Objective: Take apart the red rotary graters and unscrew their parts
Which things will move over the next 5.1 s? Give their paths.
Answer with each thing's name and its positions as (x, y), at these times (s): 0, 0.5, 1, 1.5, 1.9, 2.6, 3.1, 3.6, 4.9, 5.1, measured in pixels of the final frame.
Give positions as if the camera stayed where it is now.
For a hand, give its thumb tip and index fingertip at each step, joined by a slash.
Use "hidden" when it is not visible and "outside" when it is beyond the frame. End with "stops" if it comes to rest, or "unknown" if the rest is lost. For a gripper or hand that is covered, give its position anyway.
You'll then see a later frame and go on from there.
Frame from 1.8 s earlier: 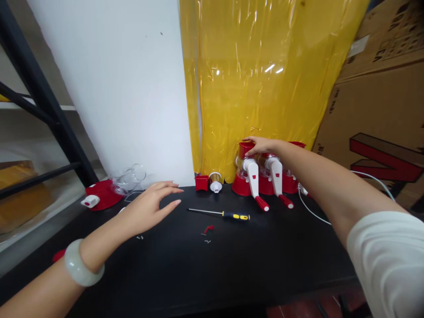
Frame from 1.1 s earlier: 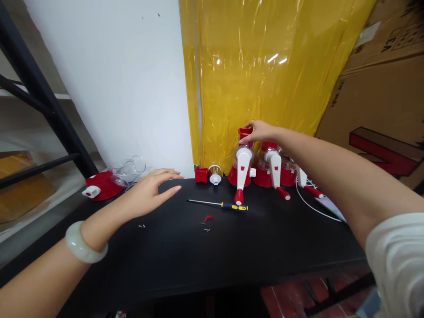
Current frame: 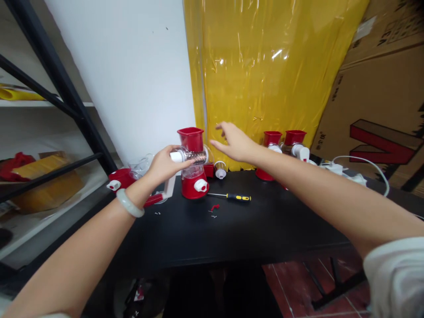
red food pusher: (191, 140) (187, 148) (187, 148) (185, 149) (209, 132) (205, 164) stops
metal grating drum: (194, 156) (191, 166) stops
left hand: (195, 160)/(183, 147) (190, 167)/(180, 155) (192, 173)/(183, 160) (189, 175)/(182, 162) (188, 175)/(183, 161) (186, 176)/(182, 162) (186, 177)/(182, 162) (187, 177)/(182, 162) (186, 177)/(176, 164) (186, 177)/(175, 167)
right hand: (210, 147)/(215, 135) (244, 198)/(242, 197) (240, 182)/(236, 176) (190, 149)/(191, 150) (207, 128)/(211, 131) (203, 165)/(201, 166) (206, 176)/(201, 171) (207, 177)/(206, 177) (209, 164)/(205, 166) (204, 163)/(204, 171)

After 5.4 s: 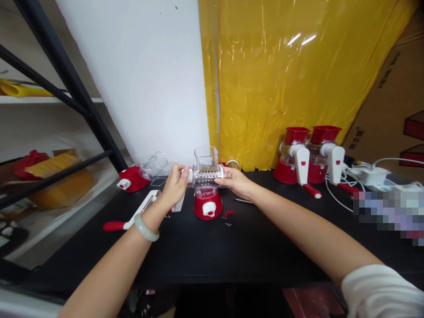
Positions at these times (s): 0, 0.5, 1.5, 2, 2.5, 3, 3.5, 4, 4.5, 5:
metal grating drum: (208, 175) (208, 175) (216, 173) (214, 175) (254, 165) (253, 175) (246, 169) stops
white crank with red grip: (179, 202) (178, 204) (168, 214) (162, 221) (181, 224) (184, 221) (185, 226) stops
right hand: (214, 181)/(210, 174) (213, 180)/(211, 178) (220, 176)/(220, 175) (215, 180)/(215, 176) (257, 155)/(259, 159) (247, 164)/(251, 165) (246, 173)/(248, 163) (232, 161)/(229, 150) (188, 163)/(199, 147) (196, 165)/(198, 141)

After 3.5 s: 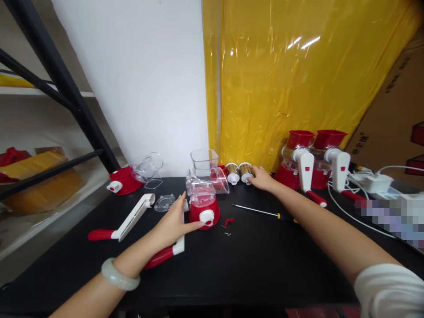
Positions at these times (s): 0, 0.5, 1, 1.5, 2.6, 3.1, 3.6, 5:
red grater base: (205, 214) (205, 214) (205, 214) (205, 214) (203, 195) (89, 204) (102, 202) (98, 206)
clear plastic grater housing: (205, 176) (205, 176) (201, 181) (202, 180) (275, 189) (279, 187) (280, 187) (269, 177)
white crank with red grip: (180, 241) (180, 241) (180, 241) (180, 241) (180, 241) (180, 241) (180, 241) (192, 224)
left hand: (202, 223)/(190, 191) (205, 229)/(193, 197) (206, 223)/(196, 201) (205, 223)/(196, 201) (209, 215)/(192, 176) (109, 202)/(56, 198) (122, 201)/(80, 196) (193, 216)/(192, 196)
right hand: (247, 177)/(248, 167) (233, 166)/(231, 154) (186, 168)/(199, 149) (195, 169)/(198, 143) (288, 172)/(299, 156) (291, 175)/(306, 159) (292, 175)/(307, 160) (272, 168)/(279, 155)

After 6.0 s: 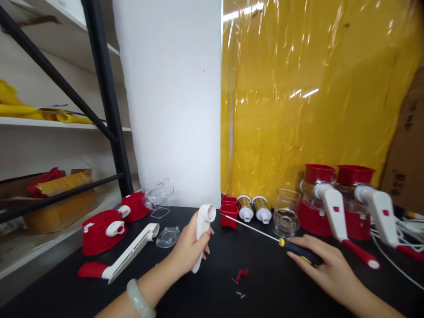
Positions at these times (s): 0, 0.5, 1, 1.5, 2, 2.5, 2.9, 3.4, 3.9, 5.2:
white crank with red grip: (202, 231) (210, 235) (213, 231) (215, 233) (216, 236) (215, 240) (215, 246) (219, 244) (217, 245) (215, 244)
left hand: (210, 232)/(210, 220) (215, 235)/(215, 223) (215, 237)/(215, 214) (216, 239)/(216, 214) (218, 240)/(217, 220) (218, 244)/(217, 226) (219, 248)/(219, 230) (220, 250)/(219, 227) (220, 247)/(218, 229) (218, 244)/(215, 230)
right hand: (292, 251)/(288, 240) (297, 259)/(290, 247) (294, 260)/(290, 248) (293, 255)/(291, 251) (307, 235)/(300, 235) unknown

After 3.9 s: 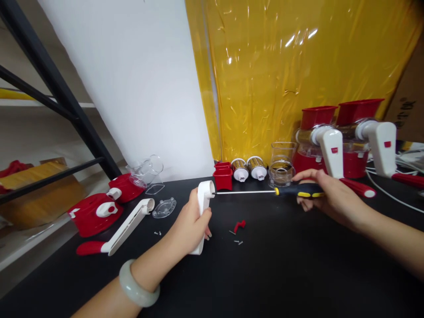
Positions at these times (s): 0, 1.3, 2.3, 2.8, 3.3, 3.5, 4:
white crank with red grip: (203, 206) (201, 205) (204, 207) (202, 206) (202, 204) (203, 200) (216, 195)
black and yellow screwdriver: (282, 191) (280, 187) (281, 188) (280, 191) (280, 188) (281, 184) (287, 167)
left hand: (210, 209)/(208, 194) (208, 206)/(205, 194) (210, 210)/(207, 198) (208, 209)/(206, 199) (209, 209)/(207, 196) (208, 207)/(206, 193) (223, 201)/(219, 188)
right hand: (306, 173)/(296, 185) (305, 184)/(306, 169) (306, 176)/(301, 176) (306, 175)/(298, 180) (307, 170)/(299, 180) (303, 175)/(304, 172) (306, 150)/(313, 154)

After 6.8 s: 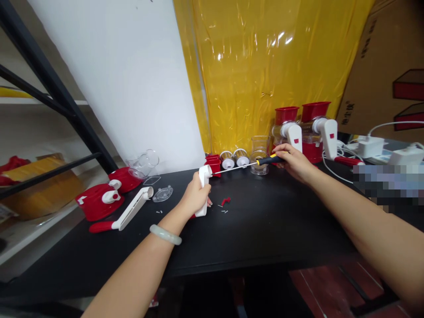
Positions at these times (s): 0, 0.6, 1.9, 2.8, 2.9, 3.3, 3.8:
right hand: (274, 153)/(275, 153) (280, 147)/(278, 149) (280, 144)/(277, 152) (278, 144)/(277, 152) (276, 148)/(277, 149) (274, 146)/(277, 154) (279, 146)/(280, 151)

